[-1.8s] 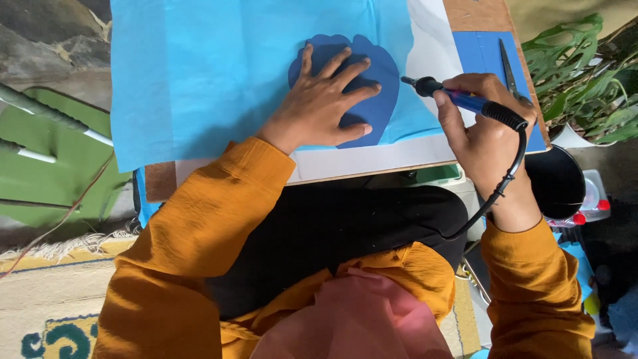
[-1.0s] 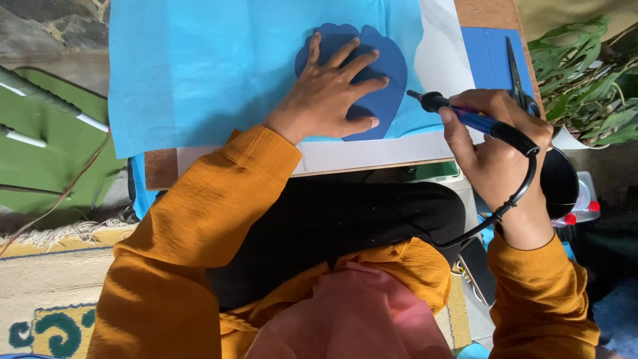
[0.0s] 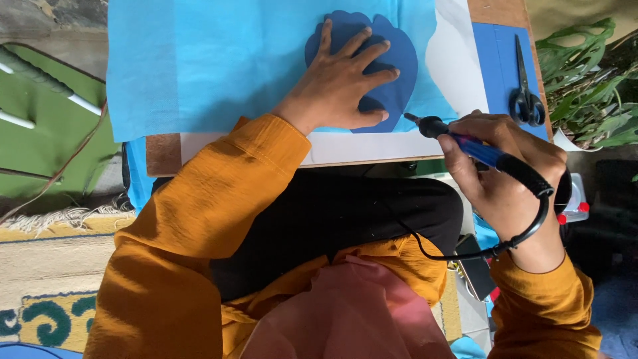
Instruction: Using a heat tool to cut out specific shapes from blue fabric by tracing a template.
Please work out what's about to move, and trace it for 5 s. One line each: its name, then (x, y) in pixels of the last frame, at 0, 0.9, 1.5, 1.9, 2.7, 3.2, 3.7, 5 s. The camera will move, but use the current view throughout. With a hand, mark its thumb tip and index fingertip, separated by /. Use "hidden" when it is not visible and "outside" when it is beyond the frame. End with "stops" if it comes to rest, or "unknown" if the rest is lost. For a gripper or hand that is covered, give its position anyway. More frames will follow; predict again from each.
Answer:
blue and black soldering iron: (478, 151) (475, 170) (515, 163) (496, 162) (493, 162) (496, 135) (493, 108) (495, 47)
right hand: (443, 134)/(464, 130) (433, 152)/(455, 148) (468, 142)/(492, 135) (453, 147)/(477, 143) (450, 145)/(475, 143) (459, 123)/(481, 114) (459, 99)/(481, 93) (464, 34)/(488, 38)

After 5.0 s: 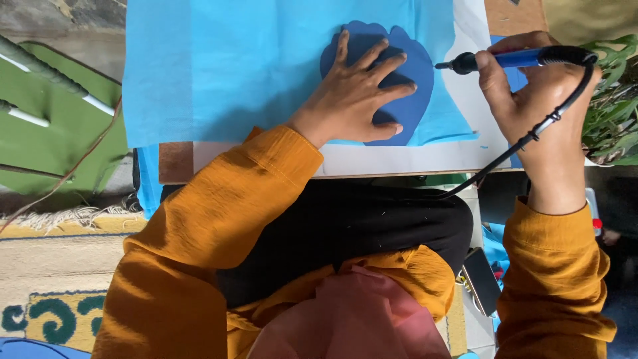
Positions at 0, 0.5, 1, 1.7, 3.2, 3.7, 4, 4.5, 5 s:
blue and black soldering iron: (510, 60) (507, 46) (502, 34) (494, 22) (465, 8) (467, 14) (461, 8) (451, 3) (444, 2)
right hand: (479, 47)/(503, 51) (476, 35)/(496, 36) (471, 25)/(492, 23) (460, 13)/(483, 7) (434, 6)/outside (434, 12)/(454, 7) (432, 3)/(447, 1) outside outside

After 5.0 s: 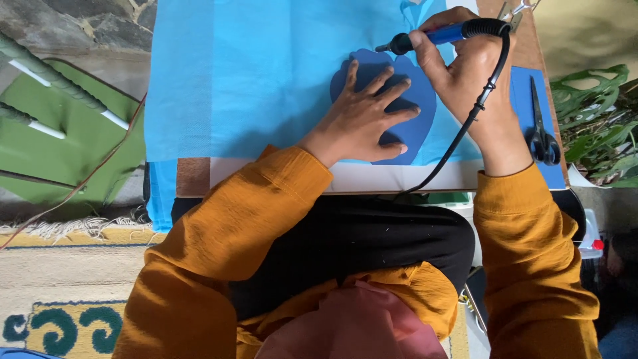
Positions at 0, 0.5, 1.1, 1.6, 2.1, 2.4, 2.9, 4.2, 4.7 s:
blue and black soldering iron: (441, 36) (441, 33) (446, 33) (432, 30) (427, 32) (426, 33) (426, 37) (416, 58) (418, 67)
right hand: (414, 34)/(425, 28) (415, 31)/(423, 28) (420, 31)/(427, 28) (407, 28)/(413, 27) (401, 30)/(407, 26) (396, 32)/(405, 31) (395, 38)/(403, 38) (388, 62)/(396, 57) (386, 72)/(395, 65)

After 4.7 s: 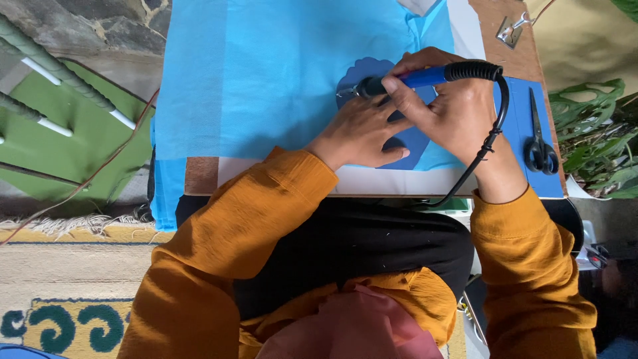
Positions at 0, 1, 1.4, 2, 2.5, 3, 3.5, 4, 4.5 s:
blue and black soldering iron: (419, 79) (439, 64) (556, 120) (573, 125) (490, 201) (476, 194) (465, 194) (472, 201) (460, 190)
left hand: (402, 149)/(410, 119) (402, 149)/(415, 117) (401, 150)/(411, 120) (391, 125)/(400, 117) (371, 115)/(399, 91) (366, 135)/(399, 90) stops
right hand: (388, 83)/(397, 77) (413, 60)/(420, 54) (553, 112)/(580, 107) (587, 126)/(591, 120) (469, 190)/(485, 184) (446, 180)/(462, 176) (437, 177)/(452, 175) (445, 186)/(458, 184) (432, 176)/(444, 172)

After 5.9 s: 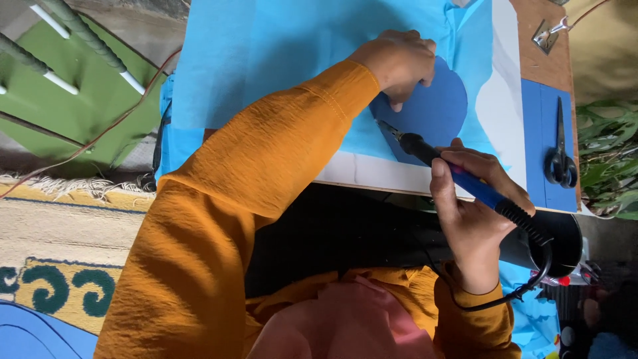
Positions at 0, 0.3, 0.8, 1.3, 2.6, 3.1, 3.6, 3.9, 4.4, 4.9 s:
blue and black soldering iron: (461, 177) (453, 175) (447, 168) (441, 160) (431, 161) outside (552, 47) (548, 37) stops
light blue fabric sheet: (329, 64) (329, 64) (329, 64) (329, 64) (329, 64) (329, 64) (329, 64) (329, 64) (331, 39) (318, 41)
left hand: (392, 109)/(424, 82) (390, 109)/(421, 84) (389, 103)/(419, 81) (393, 103)/(417, 84) (403, 80)/(412, 84) (415, 83)/(406, 82) (417, 116)/(428, 71) (423, 109)/(436, 71) (425, 106)/(426, 67) (426, 108)/(428, 70)
right hand: (432, 161)/(447, 158) (426, 159)/(443, 157) (422, 150)/(442, 148) (419, 145)/(436, 142) (410, 146)/(428, 139) outside (556, 55)/(547, 41) (557, 71)/(555, 29) (468, 144)/(474, 134) (446, 48)/(450, 37)

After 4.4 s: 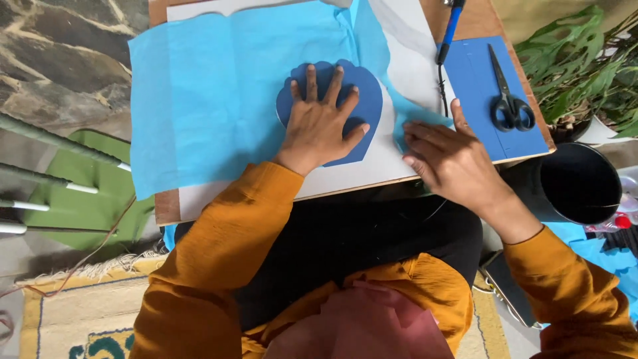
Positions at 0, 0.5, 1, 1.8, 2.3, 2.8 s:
dark blue petal-shaped template: (330, 112) (330, 112) (330, 112) (330, 112) (330, 119) (350, 122)
light blue fabric sheet: (257, 96) (260, 91) (264, 91) (256, 82) (257, 96) (264, 86)
left hand: (363, 127)/(353, 90) (365, 129)/(356, 92) (364, 131)/(357, 94) (365, 126)/(354, 90) (306, 99)/(307, 86) (285, 126)/(278, 95)
right hand: (405, 158)/(410, 146) (366, 65)/(370, 52) (367, 63)/(376, 35) (306, 50)/(300, 36) (337, 117)/(330, 87) (357, 190)/(345, 142)

